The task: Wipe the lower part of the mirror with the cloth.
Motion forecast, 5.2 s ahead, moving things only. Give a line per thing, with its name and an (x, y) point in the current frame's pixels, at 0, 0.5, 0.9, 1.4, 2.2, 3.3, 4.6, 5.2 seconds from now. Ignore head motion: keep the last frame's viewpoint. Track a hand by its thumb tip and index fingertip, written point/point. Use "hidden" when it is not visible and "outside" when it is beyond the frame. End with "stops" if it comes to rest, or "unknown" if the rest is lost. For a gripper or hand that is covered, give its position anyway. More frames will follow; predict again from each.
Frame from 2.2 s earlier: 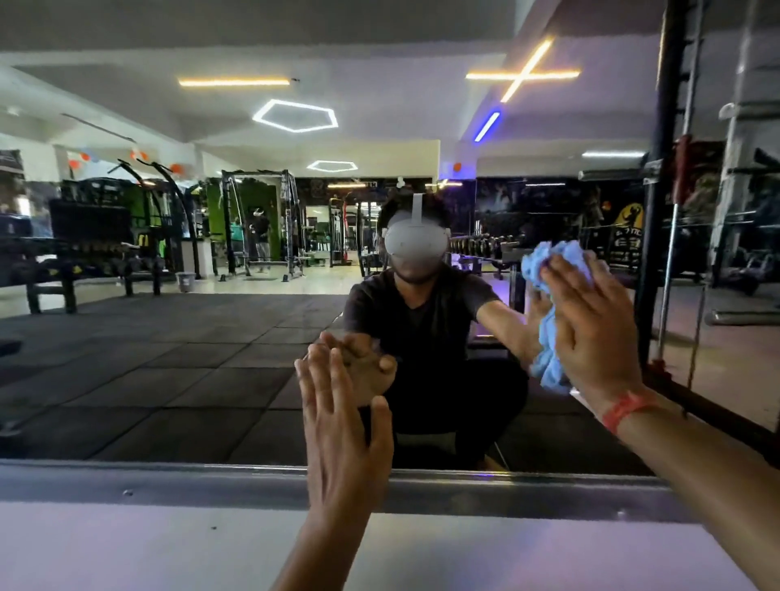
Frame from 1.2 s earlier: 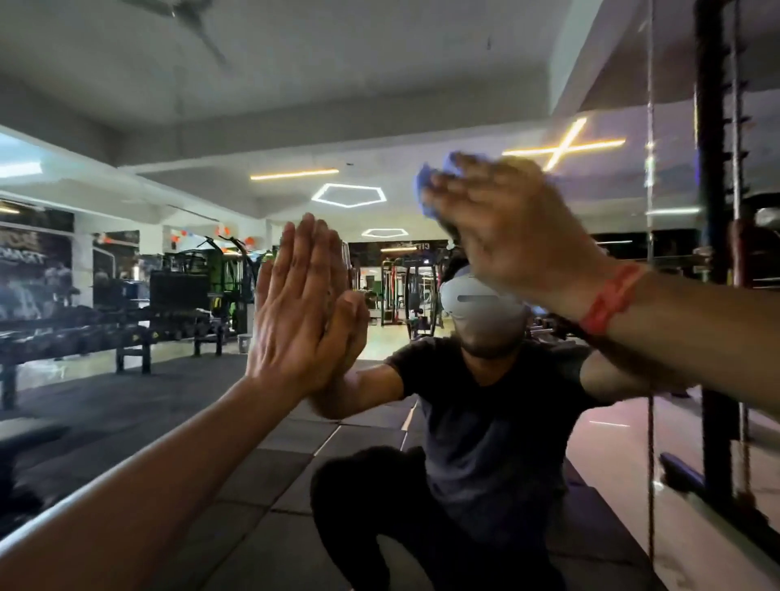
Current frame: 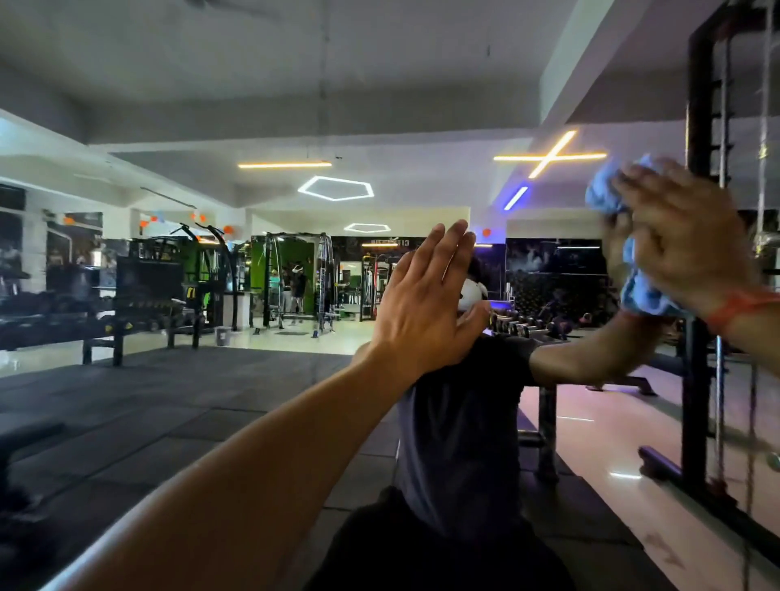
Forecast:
light blue cloth: (634, 234) (670, 271) (682, 354) (716, 370) (630, 511) outside outside outside
left hand: (482, 300)/(464, 235) (509, 298)/(509, 234) (563, 296)/(589, 249) (609, 310)/(639, 271) (600, 417)/(639, 390) (716, 510)/(756, 479) outside (711, 195)/(691, 134)
right hand: (646, 215)/(622, 175) (673, 257)/(646, 212) (671, 367)/(640, 316) (729, 371)/(695, 325) (642, 532)/(608, 492) outside outside outside

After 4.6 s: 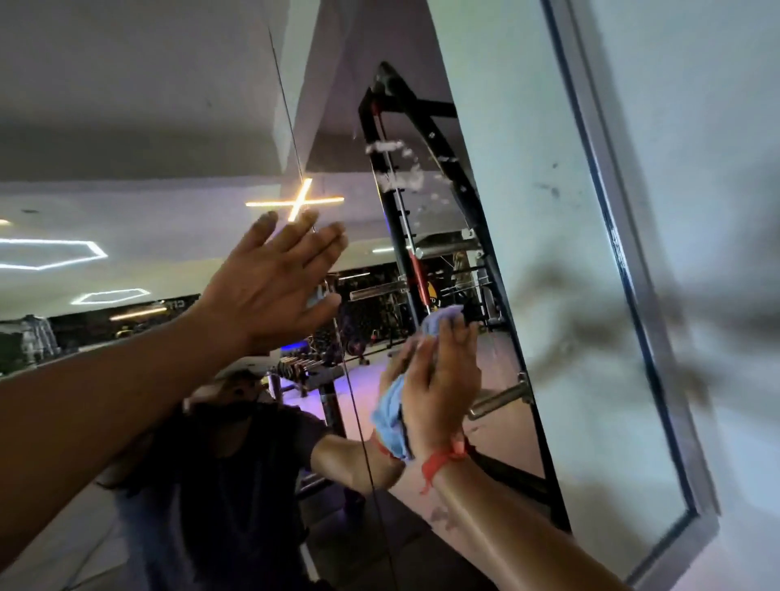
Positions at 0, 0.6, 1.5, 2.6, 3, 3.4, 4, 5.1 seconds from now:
light blue cloth: (414, 375) (342, 256) (306, 167) (295, 183) (217, 225) (144, 116) (220, 231) (232, 340)
left hand: (336, 296)/(337, 240) (257, 222)/(225, 165) (157, 172)/(135, 126) (159, 172)/(142, 134) (178, 154)/(201, 132) (156, 199)/(151, 109) (247, 262)/(265, 222) (249, 369)/(278, 326)
right hand: (425, 337)/(435, 312) (337, 238)/(321, 194) (294, 120)/(291, 100) (284, 131)/(279, 91) (201, 163)/(192, 142) (261, 198)/(266, 157) (305, 246)/(311, 205) (324, 273)/(324, 224)

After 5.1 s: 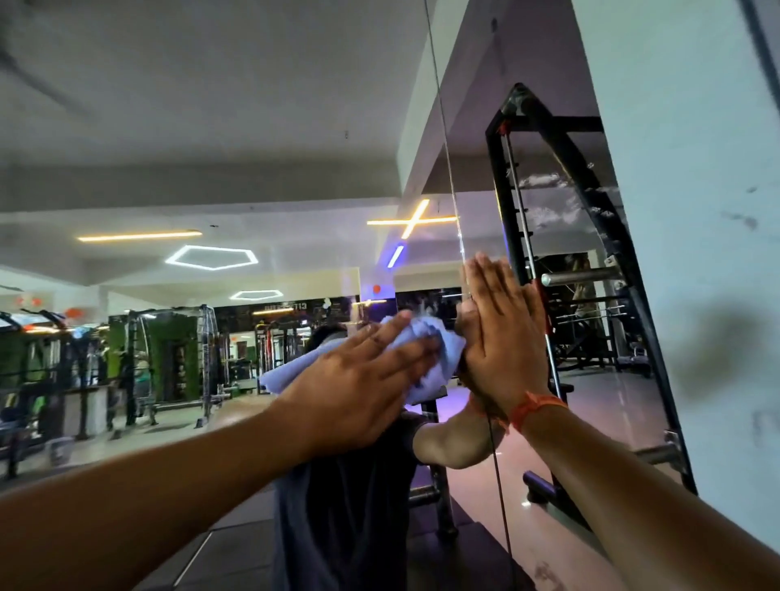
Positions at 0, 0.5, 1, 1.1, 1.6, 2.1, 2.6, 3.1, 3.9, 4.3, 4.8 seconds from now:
light blue cloth: (390, 358) (350, 328) (350, 344) (361, 423) (358, 412) (423, 329) (495, 222) (517, 270) (559, 222) (612, 208) (577, 199)
left hand: (403, 388)/(428, 351) (364, 360)/(384, 328) (364, 373)/(386, 342) (357, 455)/(393, 429) (359, 435)/(388, 403) (430, 357)/(449, 331) (517, 238)/(522, 215) (533, 263)/(560, 228) (474, 202)/(479, 161) (472, 202)/(469, 165) (475, 201)/(472, 163)
right hand: (473, 305)/(476, 258) (474, 305)/(475, 260) (473, 307)/(476, 261) (474, 309)/(477, 262) (474, 309)/(477, 263) (518, 329)/(519, 288) (588, 329)/(592, 300) (557, 236)/(551, 223) (557, 190)/(584, 159) (608, 181)/(622, 157) (560, 166)/(573, 142)

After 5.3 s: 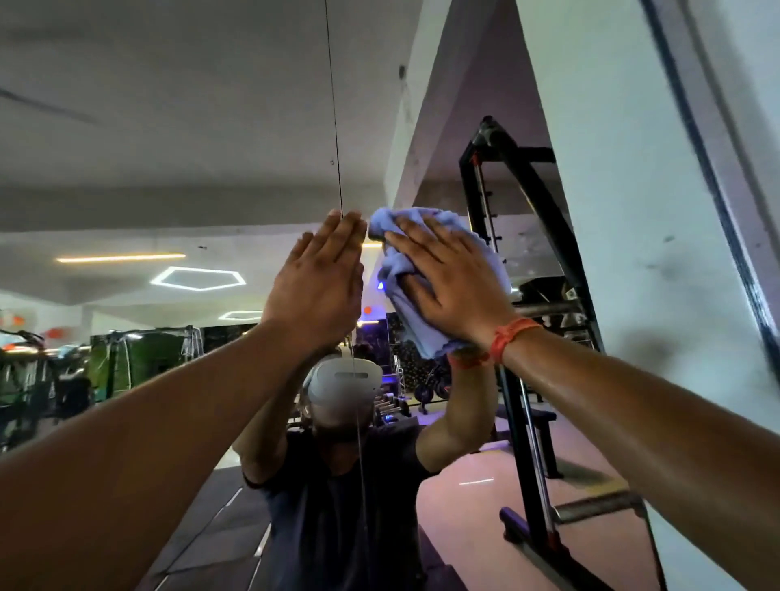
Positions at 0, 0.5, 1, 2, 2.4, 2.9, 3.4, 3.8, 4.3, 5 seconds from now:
light blue cloth: (433, 278) (489, 287) (468, 313) (473, 401) (487, 496) (559, 573) outside outside (540, 581) (521, 578)
left hand: (356, 266)/(356, 220) (370, 297)/(361, 246) (374, 308)/(364, 260) (370, 326)/(367, 279) (374, 417)/(373, 360) (398, 519)/(404, 455) outside/(461, 528) outside/(463, 539) outside/(449, 552) outside/(440, 542)
right hand: (405, 273)/(395, 231) (471, 272)/(475, 233) (440, 302)/(453, 259) (456, 408)/(446, 358) (470, 512)/(459, 453) (558, 580)/(585, 532) outside outside outside/(535, 527) outside/(533, 534)

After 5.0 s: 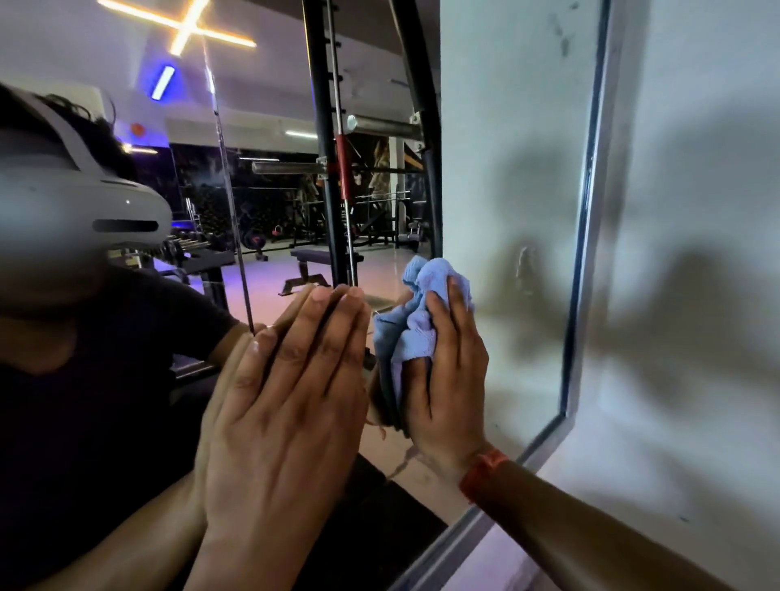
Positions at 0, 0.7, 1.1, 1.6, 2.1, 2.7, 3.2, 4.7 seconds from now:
light blue cloth: (417, 327) (507, 273) (549, 242) (552, 205) (547, 219) (527, 318) (549, 302) (556, 95)
left hand: (338, 376)/(345, 298) (438, 262)/(431, 197) (476, 269)/(470, 210) (472, 269)/(459, 215) (477, 270)/(460, 215) (500, 266)/(498, 218) (499, 265)/(498, 217) (530, 26)/outside
right hand: (421, 342)/(431, 287) (493, 299)/(489, 253) (531, 255)/(537, 201) (539, 204)/(542, 157) (535, 224)/(533, 183) (515, 344)/(509, 312) (539, 321)/(535, 285) (540, 86)/(537, 36)

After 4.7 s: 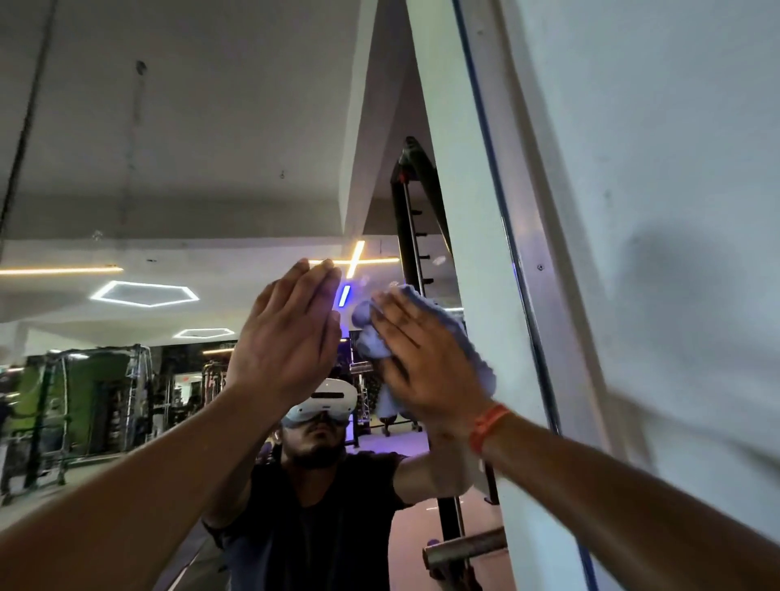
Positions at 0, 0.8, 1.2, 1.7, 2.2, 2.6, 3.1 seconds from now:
light blue cloth: (414, 347) (417, 318) (447, 347) (454, 294) (306, 272) (206, 224) (245, 353)
left hand: (331, 312)/(329, 273) (324, 310)/(316, 268) (323, 313)/(316, 270) (319, 317)/(316, 267) (132, 323)/(117, 266) (52, 334)/(44, 274) (9, 486)/(6, 413)
right hand: (381, 348)/(371, 305) (392, 322)/(374, 278) (426, 357)/(404, 318) (430, 273)/(442, 242) (257, 258)/(269, 221) (143, 208)/(156, 170) (197, 347)/(201, 294)

